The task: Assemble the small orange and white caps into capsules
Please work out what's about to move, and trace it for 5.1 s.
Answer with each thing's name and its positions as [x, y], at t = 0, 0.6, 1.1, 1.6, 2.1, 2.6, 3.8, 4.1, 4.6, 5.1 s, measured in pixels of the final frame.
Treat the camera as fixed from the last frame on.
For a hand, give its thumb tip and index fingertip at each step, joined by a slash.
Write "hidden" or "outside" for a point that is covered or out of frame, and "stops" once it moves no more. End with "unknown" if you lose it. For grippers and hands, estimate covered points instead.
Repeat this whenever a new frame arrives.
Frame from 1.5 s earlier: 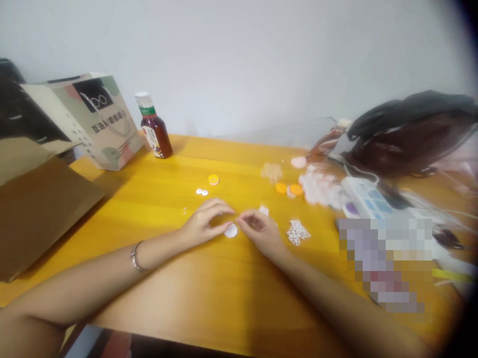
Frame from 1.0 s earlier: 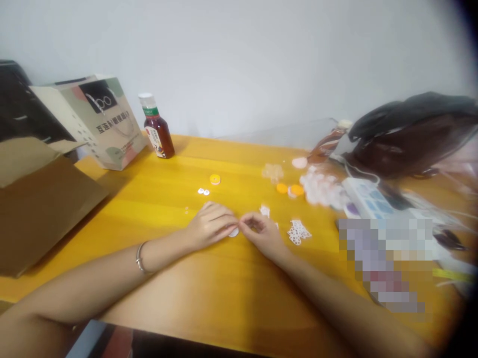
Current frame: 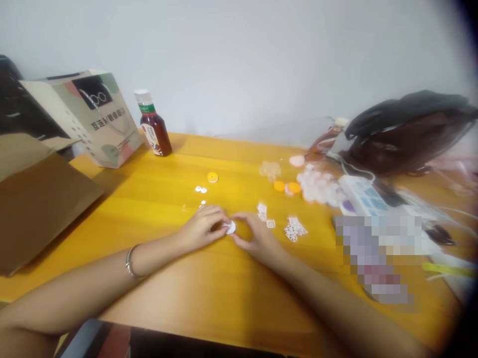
left hand: [227, 228]/[230, 226] [228, 227]/[232, 226] [227, 231]/[230, 224] [225, 229]/[232, 223] [224, 231]/[231, 225] [224, 233]/[231, 227] [213, 214]/[208, 208] [211, 211]/[209, 210] [208, 210]/[207, 210] [224, 231]/[227, 227]
right hand: [235, 233]/[233, 220] [234, 232]/[232, 221] [234, 230]/[231, 221] [235, 227]/[229, 223] [236, 228]/[228, 225] [236, 229]/[230, 228] [235, 230]/[234, 218] [234, 229]/[236, 221] [235, 231]/[234, 223] [230, 239]/[231, 231]

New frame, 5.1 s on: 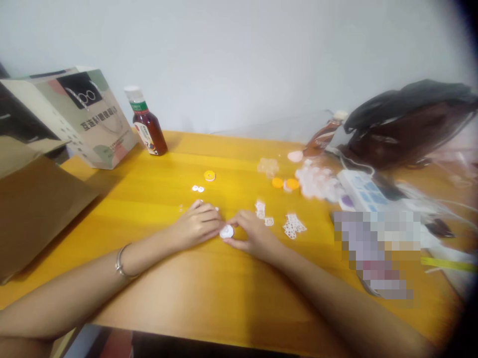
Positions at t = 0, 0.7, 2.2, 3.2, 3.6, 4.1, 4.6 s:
left hand: [221, 230]/[224, 227] [222, 233]/[225, 231] [226, 227]/[229, 226] [212, 215]/[215, 215] [210, 212]/[213, 214] [209, 215]/[210, 213] [218, 237]/[224, 236]

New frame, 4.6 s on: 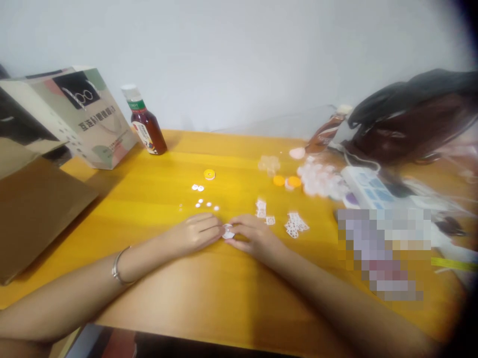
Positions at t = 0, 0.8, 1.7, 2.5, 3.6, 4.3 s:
left hand: [219, 237]/[225, 236] [218, 239]/[227, 236] [223, 227]/[226, 217] [227, 234]/[228, 222] [227, 235]/[222, 215] [244, 184]/[247, 179]
right hand: [229, 239]/[227, 235] [229, 240]/[228, 226] [231, 237]/[227, 226] [231, 239]/[229, 225] [230, 235]/[227, 223] [230, 237]/[227, 221]

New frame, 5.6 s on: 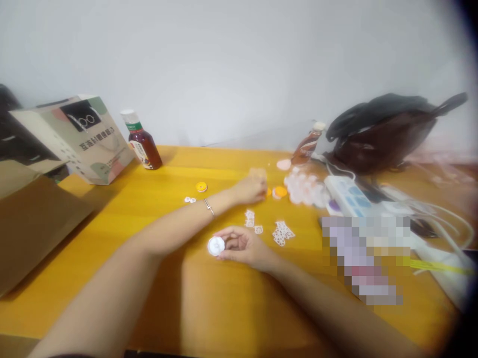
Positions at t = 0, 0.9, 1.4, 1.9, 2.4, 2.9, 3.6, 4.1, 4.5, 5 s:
white round cap: [216, 246] [223, 227] [224, 225] [225, 228] [224, 231] stops
orange round cap: [268, 192] [207, 213] [213, 219] [218, 227] [217, 230] [217, 232] stops
left hand: [263, 195]/[264, 194] [203, 214]/[210, 201] [210, 224]/[216, 213] [215, 234]/[221, 219] [214, 237]/[222, 222] [215, 239]/[222, 225] stops
right hand: [222, 259]/[216, 238] [223, 236]/[224, 221] [223, 233]/[225, 221] [222, 236]/[223, 223] [220, 239]/[222, 224] [220, 240]/[221, 230] stops

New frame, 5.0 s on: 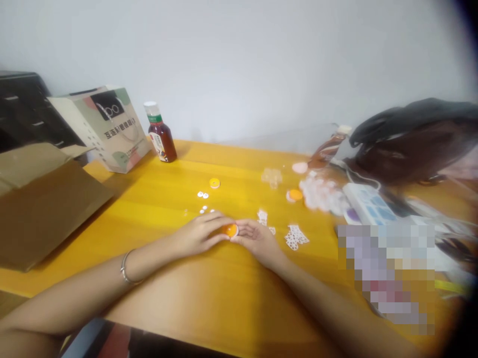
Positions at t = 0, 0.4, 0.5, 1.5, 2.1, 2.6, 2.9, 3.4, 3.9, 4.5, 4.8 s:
orange round cap: [232, 231] [231, 231] [232, 232] [229, 227] [230, 229] [229, 229] [215, 230] [216, 240] stops
left hand: [227, 235]/[237, 224] [228, 238]/[235, 224] [229, 238]/[235, 225] [229, 233]/[235, 223] [228, 236]/[235, 225] [228, 236]/[234, 225] [215, 236]/[221, 228] [225, 229]/[229, 223] [230, 234]/[233, 229] stops

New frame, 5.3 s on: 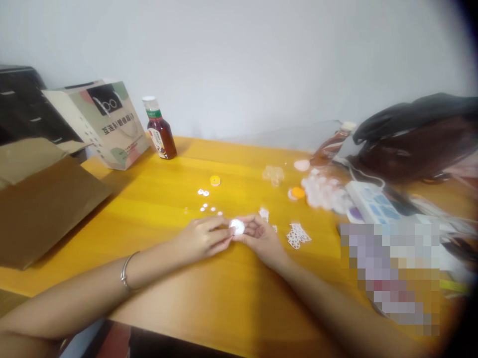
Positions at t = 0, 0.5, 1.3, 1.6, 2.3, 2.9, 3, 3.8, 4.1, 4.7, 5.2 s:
orange round cap: [216, 240] [215, 240] [225, 221] [228, 226] [229, 235] [231, 236] [230, 236] [230, 233] [229, 234] stops
left hand: [228, 239]/[234, 235] [216, 248]/[224, 237] [222, 227]/[228, 215] [224, 231]/[235, 222] [219, 232]/[236, 231] [221, 235]/[237, 236] [221, 236]/[237, 237] [225, 239]/[235, 227] [232, 246]/[225, 231] [227, 244]/[236, 231] [233, 244]/[224, 232]
right hand: [234, 238]/[240, 223] [235, 231]/[238, 217] [233, 234]/[233, 218] [231, 238]/[228, 221] [230, 242]/[228, 229] stops

